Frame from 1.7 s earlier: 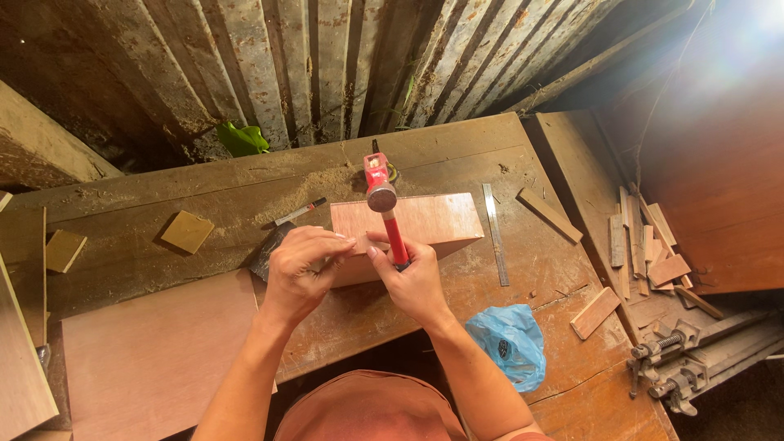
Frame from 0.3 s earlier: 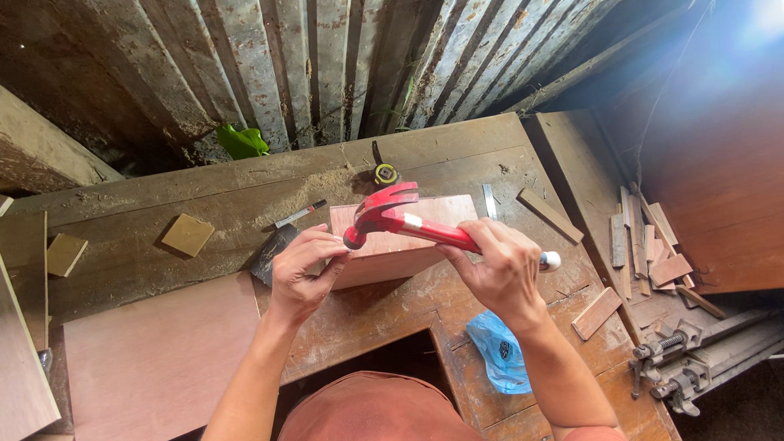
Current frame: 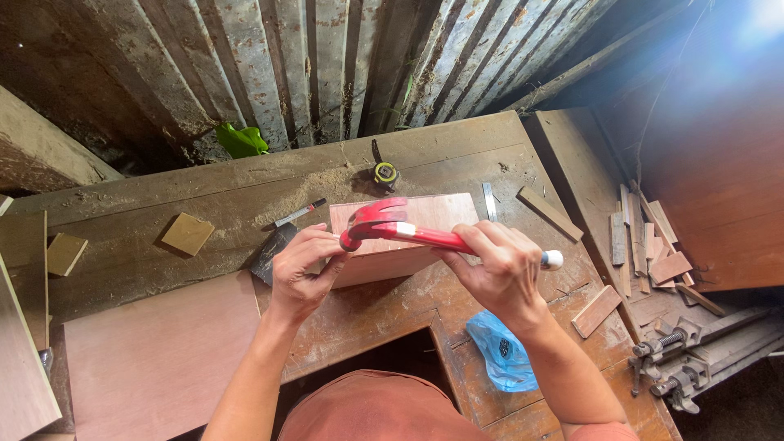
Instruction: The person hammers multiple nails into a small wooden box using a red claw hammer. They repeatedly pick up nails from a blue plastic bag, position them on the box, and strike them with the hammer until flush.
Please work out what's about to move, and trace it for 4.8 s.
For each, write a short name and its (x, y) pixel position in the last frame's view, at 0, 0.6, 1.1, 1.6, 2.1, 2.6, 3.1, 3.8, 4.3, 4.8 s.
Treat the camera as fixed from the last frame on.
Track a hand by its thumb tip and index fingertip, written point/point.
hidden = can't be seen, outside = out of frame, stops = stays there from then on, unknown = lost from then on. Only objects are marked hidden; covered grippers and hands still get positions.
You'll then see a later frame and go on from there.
right hand: (435, 249)/(457, 234) (435, 253)/(453, 238) (437, 252)/(457, 236) (438, 246)/(456, 233) (440, 257)/(456, 238) (436, 254)/(453, 239) (437, 258)/(456, 238) (440, 251)/(455, 236) (438, 264)/(453, 243) (443, 254)/(454, 236)

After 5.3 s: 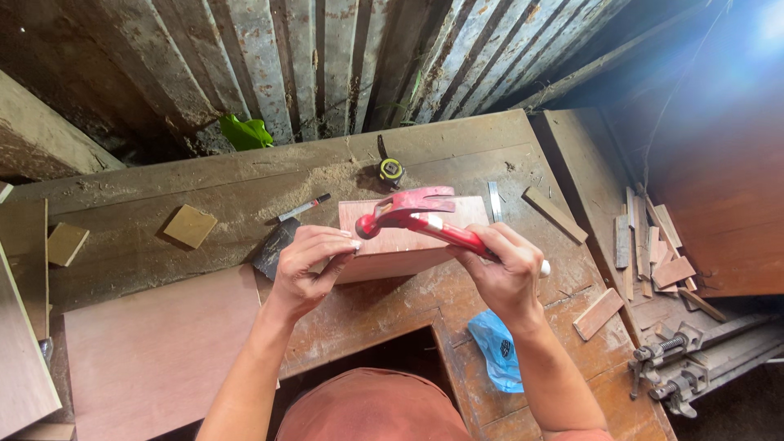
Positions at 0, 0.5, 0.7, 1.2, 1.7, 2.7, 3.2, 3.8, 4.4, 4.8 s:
left hand: (351, 256)/(353, 245) (350, 259)/(354, 241) (353, 269)/(350, 223) (356, 270)/(357, 237) stops

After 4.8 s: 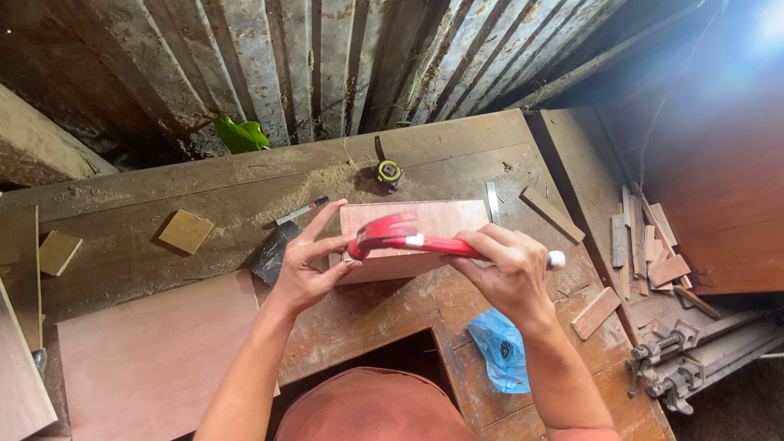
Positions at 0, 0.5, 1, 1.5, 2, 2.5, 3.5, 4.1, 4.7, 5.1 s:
red claw hammer: (446, 245) (440, 247) (432, 235) (434, 233) (436, 225) (435, 224) (454, 248) (439, 259) (450, 215) (360, 182)
left hand: (356, 266)/(357, 240) (356, 268)/(360, 240) (354, 270)/(359, 239) (357, 271)/(358, 235) (350, 264)/(355, 234) (350, 265)/(356, 232) (347, 280)/(350, 231) (355, 278)/(357, 283) (369, 279)/(343, 221) (385, 285)/(368, 201)
right hand: (448, 257)/(460, 238) (435, 262)/(447, 242) (427, 250)/(441, 232) (431, 249)/(444, 231) (435, 242)/(447, 225) (432, 239)/(445, 224) (454, 267)/(466, 240) (439, 294)/(520, 264) (448, 231)/(420, 225) (350, 197)/(343, 184)

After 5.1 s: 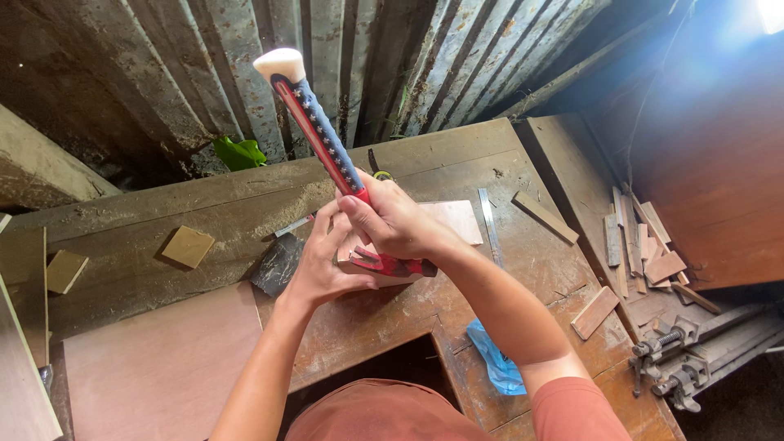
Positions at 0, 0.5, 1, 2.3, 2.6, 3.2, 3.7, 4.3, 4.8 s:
red claw hammer: (350, 186) (350, 199) (385, 203) (409, 215) (417, 219) (451, 219) (459, 208) (481, 211) (473, 205)
small metal nail: hidden hidden hidden hidden hidden (346, 251) (348, 249) (365, 248) (368, 248)
left hand: (381, 287)/(361, 206) (379, 274)/(366, 247) (376, 268)/(367, 240) (380, 268)/(367, 242) (386, 268)/(369, 242) (385, 268)/(370, 233) (359, 267)/(338, 246) (350, 264)/(342, 249) (364, 258)/(362, 238)
right hand: (342, 200)/(335, 190) (348, 226)/(349, 231) (390, 221)/(370, 230) (411, 237)/(393, 237) (419, 240)/(399, 237) (455, 237)/(425, 229) (470, 222)/(433, 221) (497, 222)/(455, 220) (482, 219)/(444, 219)

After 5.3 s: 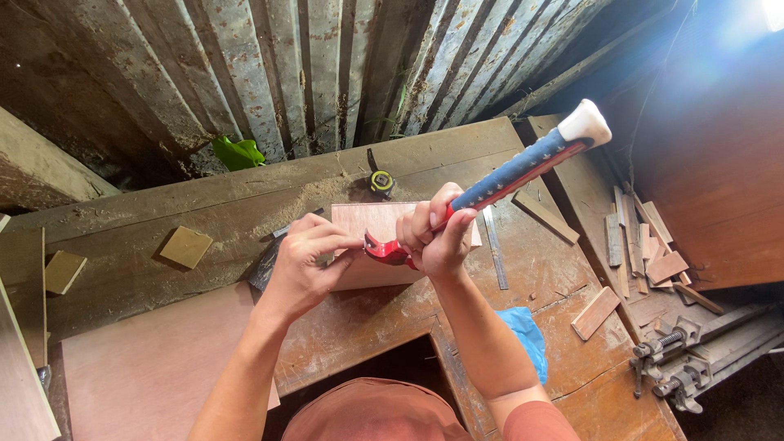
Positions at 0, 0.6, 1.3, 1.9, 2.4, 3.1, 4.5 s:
red claw hammer: (467, 202) (457, 244) (448, 248) (442, 234) (444, 225) stops
small metal nail: (364, 245) hidden hidden (346, 240) (337, 252) hidden hidden
left hand: (358, 256)/(360, 242) (337, 245)/(340, 243) (335, 217)/(336, 224) (345, 244)/(344, 236) (340, 254)/(335, 251) (318, 254)/(326, 240) (347, 250)/(341, 238)
right hand: (474, 214)/(437, 217) (463, 245)/(431, 237) (408, 256)/(424, 247) (417, 230)/(429, 227) (416, 230)/(436, 219) (411, 240)/(436, 210) (410, 243)/(433, 218)

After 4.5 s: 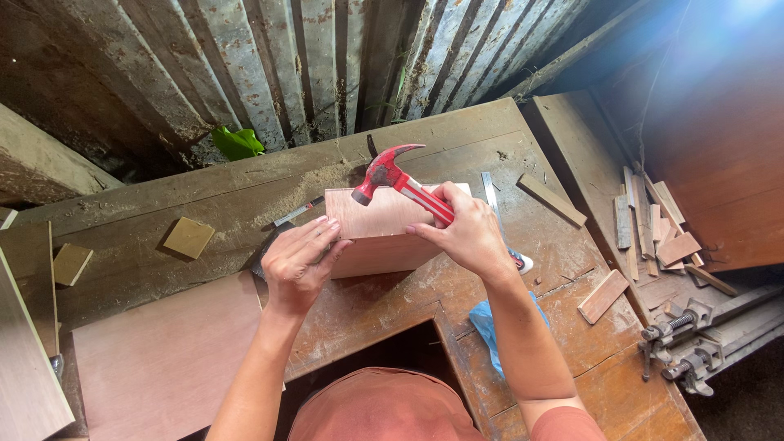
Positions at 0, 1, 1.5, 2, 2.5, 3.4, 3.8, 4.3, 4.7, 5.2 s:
red claw hammer: (440, 209) (441, 210) (441, 210) (440, 211) (441, 214) (442, 229) (438, 230) (448, 223) stops
small metal nail: hidden (337, 226) (348, 228) (347, 229) (349, 233) hidden hidden (352, 240) (353, 238) hidden
left hand: (344, 239)/(337, 226) (341, 230)/(336, 226) (350, 233)/(351, 230) (349, 236)/(349, 231) (350, 237)/(349, 230) (350, 239)/(349, 234) (351, 240)/(348, 233) (352, 242)/(352, 235) (353, 242)/(352, 237) (358, 249)/(355, 229)
right hand: (408, 230)/(431, 204) (409, 231)/(432, 202) (409, 233)/(431, 205) (408, 232)/(431, 205) (415, 216)/(431, 208) (416, 236)/(432, 217) (415, 240)/(426, 221) (423, 231)/(437, 213) (424, 227)/(438, 207) (428, 233)/(441, 220)

